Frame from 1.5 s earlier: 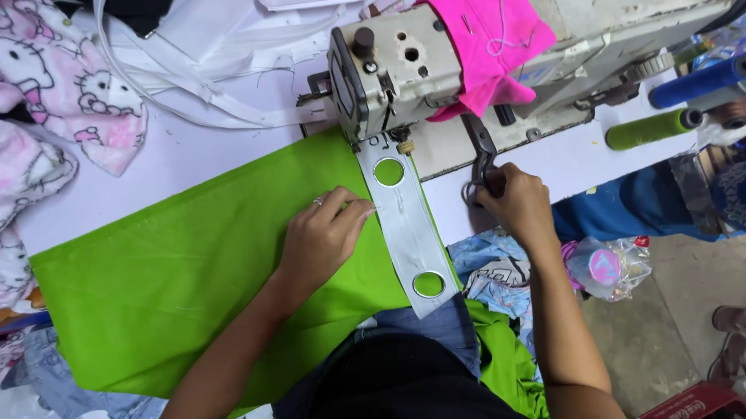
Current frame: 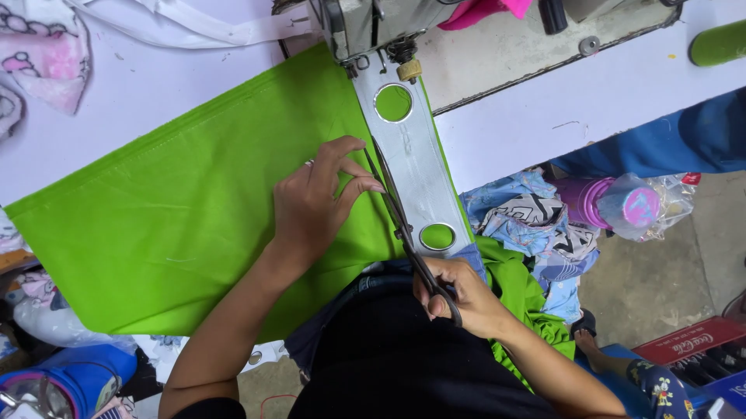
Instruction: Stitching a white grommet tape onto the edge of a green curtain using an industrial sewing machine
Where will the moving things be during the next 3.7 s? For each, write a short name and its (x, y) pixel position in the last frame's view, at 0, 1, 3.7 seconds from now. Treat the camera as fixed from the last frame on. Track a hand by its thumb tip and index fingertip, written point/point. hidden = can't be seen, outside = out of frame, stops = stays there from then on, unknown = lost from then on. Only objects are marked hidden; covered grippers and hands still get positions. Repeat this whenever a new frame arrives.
black metal scissors: (408, 242) (512, 81) (512, 81)
green curtain: (221, 215) (221, 215) (212, 175)
white grommet tape: (411, 169) (411, 169) (389, 145)
left hand: (378, 179)/(358, 145) (390, 196)/(366, 171) (333, 68)/(339, 60)
right hand: (426, 308)/(421, 302) (423, 173)/(422, 168) unknown

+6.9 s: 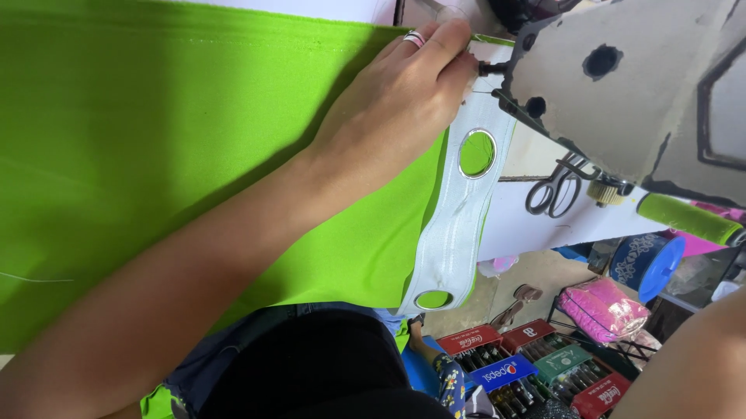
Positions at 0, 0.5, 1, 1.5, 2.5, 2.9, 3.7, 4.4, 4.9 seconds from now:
green curtain: (210, 151) (185, 162) (175, 163) (180, 161) (210, 161) (218, 171) (246, 167) (239, 172) (237, 168)
white grommet tape: (459, 209) (451, 215) (435, 228) (437, 231) (449, 225) (459, 229) (467, 230) (467, 233) (463, 234)
left hand: (436, 74)/(452, 83) (428, 93)/(450, 87) (439, 88)/(452, 79) (441, 86)/(451, 75) (451, 92)/(454, 85) (461, 95)/(457, 85) (457, 92)/(456, 87) (456, 95)/(455, 88) (453, 106)/(458, 85)
right hand: outside (589, 204)/(612, 211) (498, 111)/(481, 113) (494, 107)/(477, 124) (472, 108)/(482, 95) (470, 113)/(474, 96) (457, 121)/(465, 102) (462, 121)/(473, 102) (463, 122)/(468, 100)

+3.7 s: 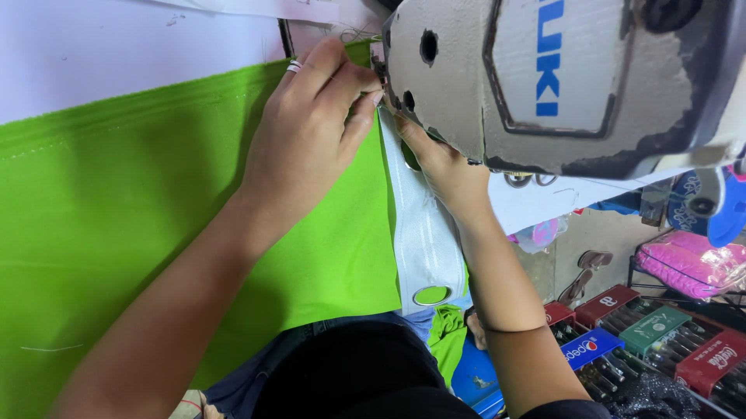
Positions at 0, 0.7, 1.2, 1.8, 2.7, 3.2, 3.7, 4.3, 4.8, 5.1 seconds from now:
green curtain: (186, 215) (183, 221) (185, 217) (191, 258) (176, 275) (192, 272) (314, 291) (199, 278) (143, 258) (139, 257)
white grommet tape: (422, 221) (422, 224) (423, 225) (438, 248) (445, 233) (445, 236) (440, 231) (440, 233) (436, 229) (436, 227)
green thread spool: (716, 152) (716, 152) (716, 152) (716, 152) (716, 152) outside hidden hidden hidden hidden
left hand: (373, 91)/(368, 87) (374, 94)/(368, 89) (381, 104)/(371, 85) (401, 155)/(391, 173) (400, 162)/(396, 163) (395, 173)/(406, 160) (401, 173)/(402, 163) (387, 164)/(402, 159) (386, 153)/(394, 159) (380, 147)/(390, 158)
right hand: (395, 115)/(399, 95) (400, 113)/(405, 93) (397, 115)/(398, 92) (435, 235)/(437, 237) (688, 139)/(721, 132) (744, 196)/outside (654, 212)/(681, 213) (712, 120)/outside (722, 132)/(742, 104) (706, 130)/(718, 115)

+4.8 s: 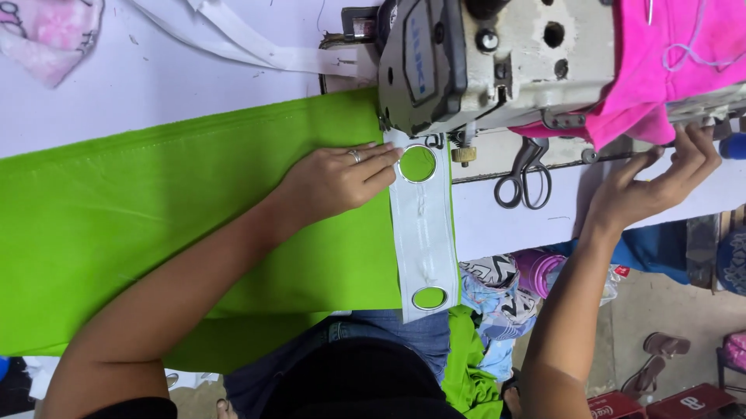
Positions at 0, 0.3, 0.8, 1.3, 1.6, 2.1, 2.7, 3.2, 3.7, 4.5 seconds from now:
green curtain: (204, 215) (201, 216) (196, 211) (194, 211) (183, 220) (198, 238) (208, 236) (210, 226) (195, 254) (200, 256)
white grommet tape: (421, 227) (421, 226) (418, 219) (418, 223) (417, 226) (418, 222) (425, 225) (425, 217) (454, 196) (438, 232)
left hand: (382, 164)/(388, 169) (378, 160)/(385, 168) (377, 154)/(380, 163) (373, 161)/(381, 168) (371, 160)/(379, 171) (370, 82)/(367, 77) (329, 90)/(358, 74) (340, 35)/(355, 59) (47, 274)/outside (367, 69)/(358, 62)
right hand: (668, 154)/(674, 130) (661, 156)/(662, 141) (635, 170)/(630, 141) (633, 178)/(635, 138) (600, 204)/(647, 177) (435, 320)/(431, 330) (450, 322)/(451, 345) (451, 306)/(449, 326) (468, 337)/(470, 317) (431, 345)/(441, 364)

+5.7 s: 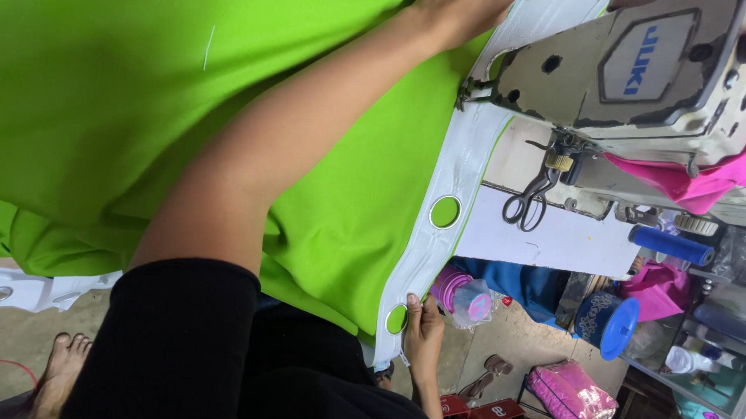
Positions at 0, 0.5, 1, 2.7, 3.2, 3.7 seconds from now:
green curtain: (239, 151) (225, 129) (259, 122) (237, 83) (228, 123) (261, 130)
white grommet tape: (445, 209) (440, 218) (427, 232) (441, 186) (446, 195) (422, 219)
right hand: (412, 299)/(405, 309) (405, 333)/(404, 315) (411, 328)/(409, 352) (434, 292)/(421, 297) (458, 339)/(475, 322) (400, 332)/(399, 345)

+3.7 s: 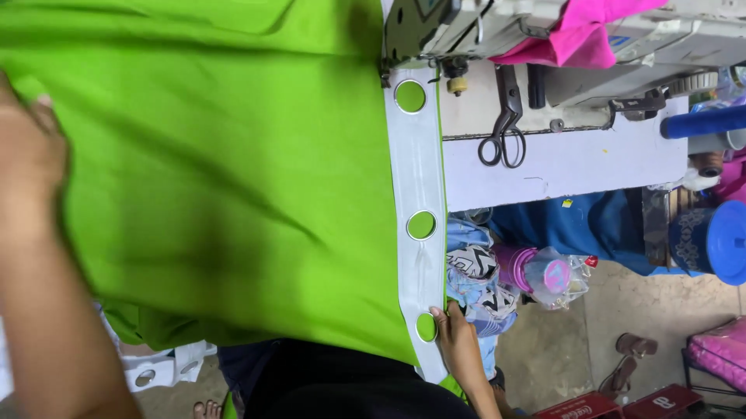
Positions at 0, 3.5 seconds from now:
green curtain: (233, 175) (236, 197)
left hand: (60, 104)/(37, 106) (83, 56)/(53, 56)
right hand: (435, 314)/(440, 327) (448, 334)/(446, 319)

